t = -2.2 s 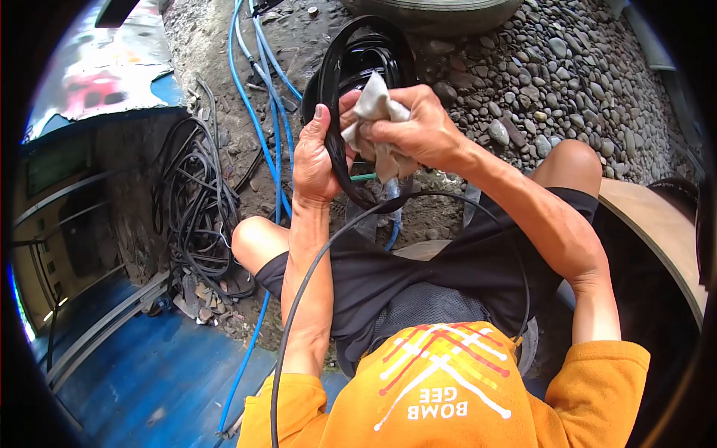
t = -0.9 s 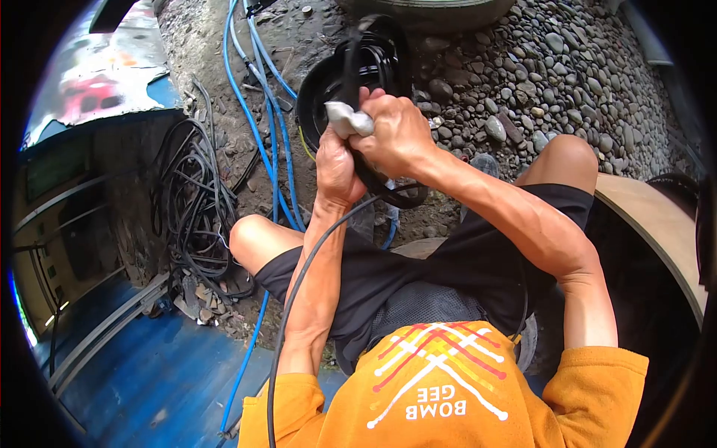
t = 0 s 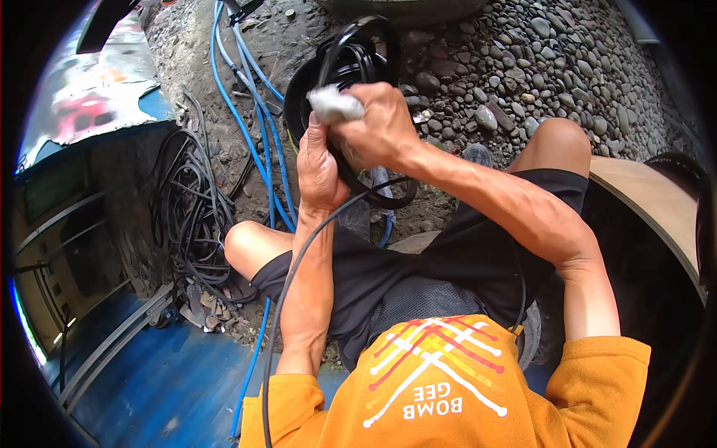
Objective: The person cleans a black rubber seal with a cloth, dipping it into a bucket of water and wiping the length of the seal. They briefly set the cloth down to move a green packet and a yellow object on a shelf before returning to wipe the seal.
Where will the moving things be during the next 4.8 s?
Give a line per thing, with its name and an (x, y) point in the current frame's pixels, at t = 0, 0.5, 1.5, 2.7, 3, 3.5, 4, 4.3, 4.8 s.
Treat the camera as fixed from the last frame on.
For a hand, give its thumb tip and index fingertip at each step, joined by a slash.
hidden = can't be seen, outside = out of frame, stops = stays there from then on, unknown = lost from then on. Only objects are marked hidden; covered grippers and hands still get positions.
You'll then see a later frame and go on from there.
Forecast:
black rubber seal loop: (329, 73) (300, 89) (297, 65) (356, 97) (341, 66) (341, 127) (304, 139) (318, 150) (330, 121)
off-white cloth rag: (336, 106) (335, 142) (336, 184) (410, 63) (430, 47) (452, 29) (421, 32) (416, 41) (421, 42)
left hand: (314, 114)/(345, 96) (299, 106)/(322, 95) (210, 137)/(229, 109) (339, 126)/(357, 124) (314, 125)/(308, 99) (267, 108)/(265, 102) (195, 128)/(207, 121) (208, 120)/(228, 88) (311, 116)/(299, 102)
right hand: (336, 120)/(343, 114) (344, 163)/(347, 151) (347, 194)/(330, 162) (403, 36)/(397, 27) (433, 17)/(425, 14) outside outside (402, 12)/(405, 1) (409, 6)/outside

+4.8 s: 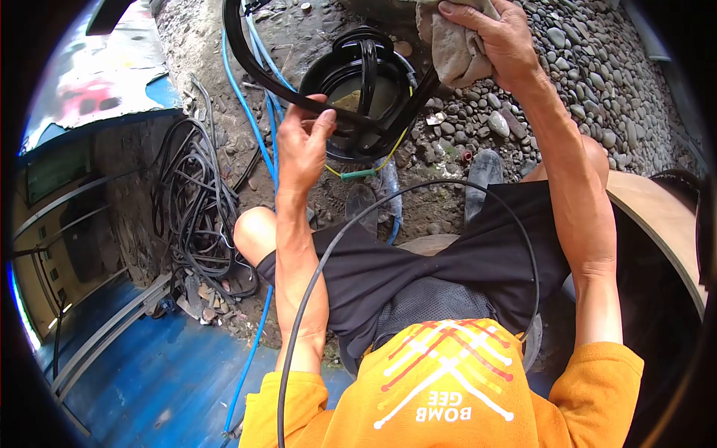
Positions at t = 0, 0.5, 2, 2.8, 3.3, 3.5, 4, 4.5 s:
black rubber seal loop: (353, 116) (317, 108) (316, 133) (334, 143) (341, 146) (340, 139) (323, 96) (345, 148)
off-white cloth rag: (454, 45) (456, 54) (377, 108) (368, 146) (371, 128) (368, 135) (359, 131) (381, 132)
left hand: (331, 110)/(319, 96) (351, 110)/(348, 111) (266, 100)/(288, 100) (290, 106)/(315, 108) (299, 106)/(324, 107) (300, 106)/(325, 109) (301, 106)/(330, 105) (281, 105)/(308, 108)
right hand: (445, 8)/(441, 0) (440, 30)/(431, 3) (361, 118)/(362, 103) (369, 156)/(372, 142) (367, 144)/(367, 133) (367, 153)/(371, 140) (364, 146)/(364, 133) (375, 146)/(379, 137)

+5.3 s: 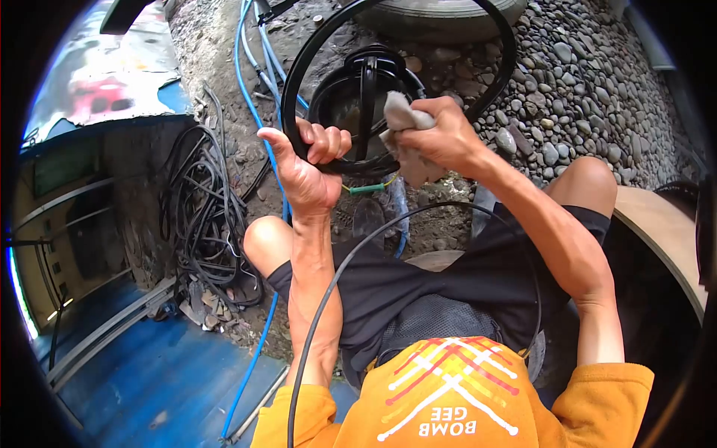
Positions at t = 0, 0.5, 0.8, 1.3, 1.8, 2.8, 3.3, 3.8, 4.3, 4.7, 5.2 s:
black rubber seal loop: (364, 168) (363, 165) (370, 173) (353, 159) (357, 157) (349, 136) (358, 123) (354, 130) (342, 147) (344, 133) (335, 90)
off-white cloth rag: (408, 130) (388, 146) (386, 157) (383, 146) (383, 153) (390, 137) (389, 123) (389, 135) (379, 141) (382, 132) (388, 156)
left hand: (256, 132)/(307, 143) (325, 112)/(331, 151) (302, 111)/(323, 153) (276, 106)/(305, 139) (266, 104)/(301, 135) (305, 103)/(320, 83) (323, 106)/(343, 88) (304, 106)/(328, 85) (282, 112)/(309, 92) (300, 109)/(323, 94) (343, 106)/(348, 104)
right hand: (398, 139)/(399, 133) (383, 156)/(376, 147) (386, 171)/(382, 165) (378, 165)/(373, 157) (383, 165)/(379, 157) (379, 144)/(368, 132) (385, 136)/(387, 122) (387, 156)/(383, 147) (375, 153)/(373, 144) (375, 151)/(381, 137) (390, 164)/(393, 154)

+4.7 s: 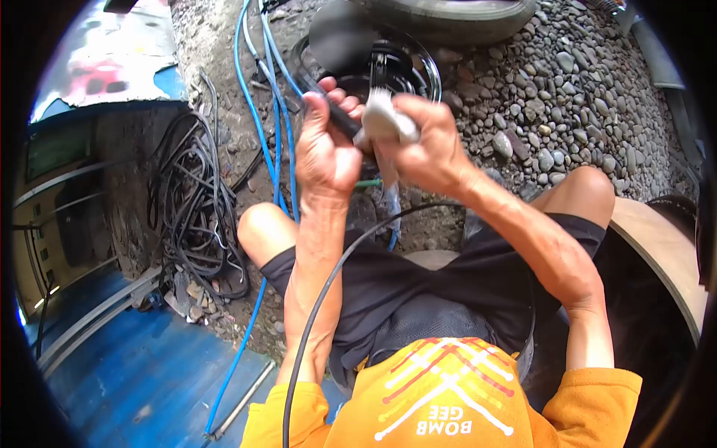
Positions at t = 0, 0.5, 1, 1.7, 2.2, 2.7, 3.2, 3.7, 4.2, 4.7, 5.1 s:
black rubber seal loop: (347, 123) (340, 80) (413, 82) (436, 82) (460, 93) (474, 128) (420, 86) (422, 87) (428, 107) stops
off-white cloth rag: (387, 125) (390, 150) (442, 93) (499, 83) (521, 95) (518, 101) (477, 96) (454, 117) (476, 102) stops
left hand: (304, 95)/(328, 83) (348, 96)/(353, 94) (410, 119)/(394, 114) (377, 124)/(389, 102) (413, 129)/(419, 120) (441, 166)/(454, 159) (401, 115)/(395, 100) (398, 123)/(393, 104) (397, 157)/(396, 135) stops
right hand: (378, 144)/(385, 130) (391, 159)/(395, 149) (433, 90)/(426, 82) (498, 34)/(486, 39) (520, 54)/(499, 42) (524, 65)/(489, 50) (463, 62)/(461, 62) (444, 87)/(444, 86) (464, 68)/(466, 71) (464, 72)/(467, 75) (461, 69)/(462, 76)

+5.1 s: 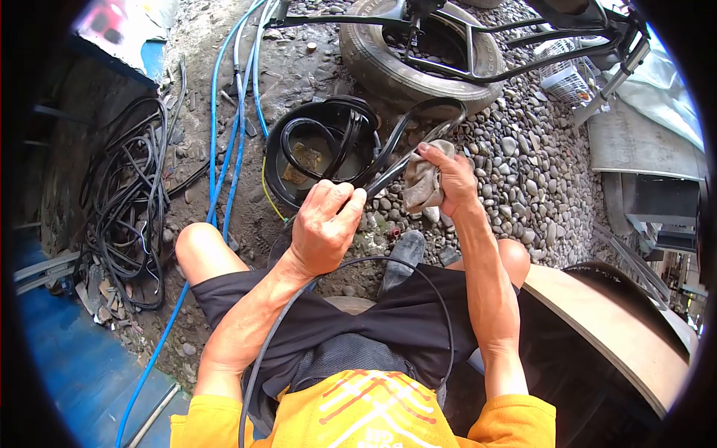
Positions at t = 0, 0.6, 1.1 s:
off-white cloth rag: (427, 177) (434, 170) (398, 184)
left hand: (356, 211)/(364, 192) (358, 216)/(359, 197) (373, 191)/(377, 184)
right hand: (424, 146)/(422, 151) (433, 145)/(435, 146) (393, 163)/(393, 166)

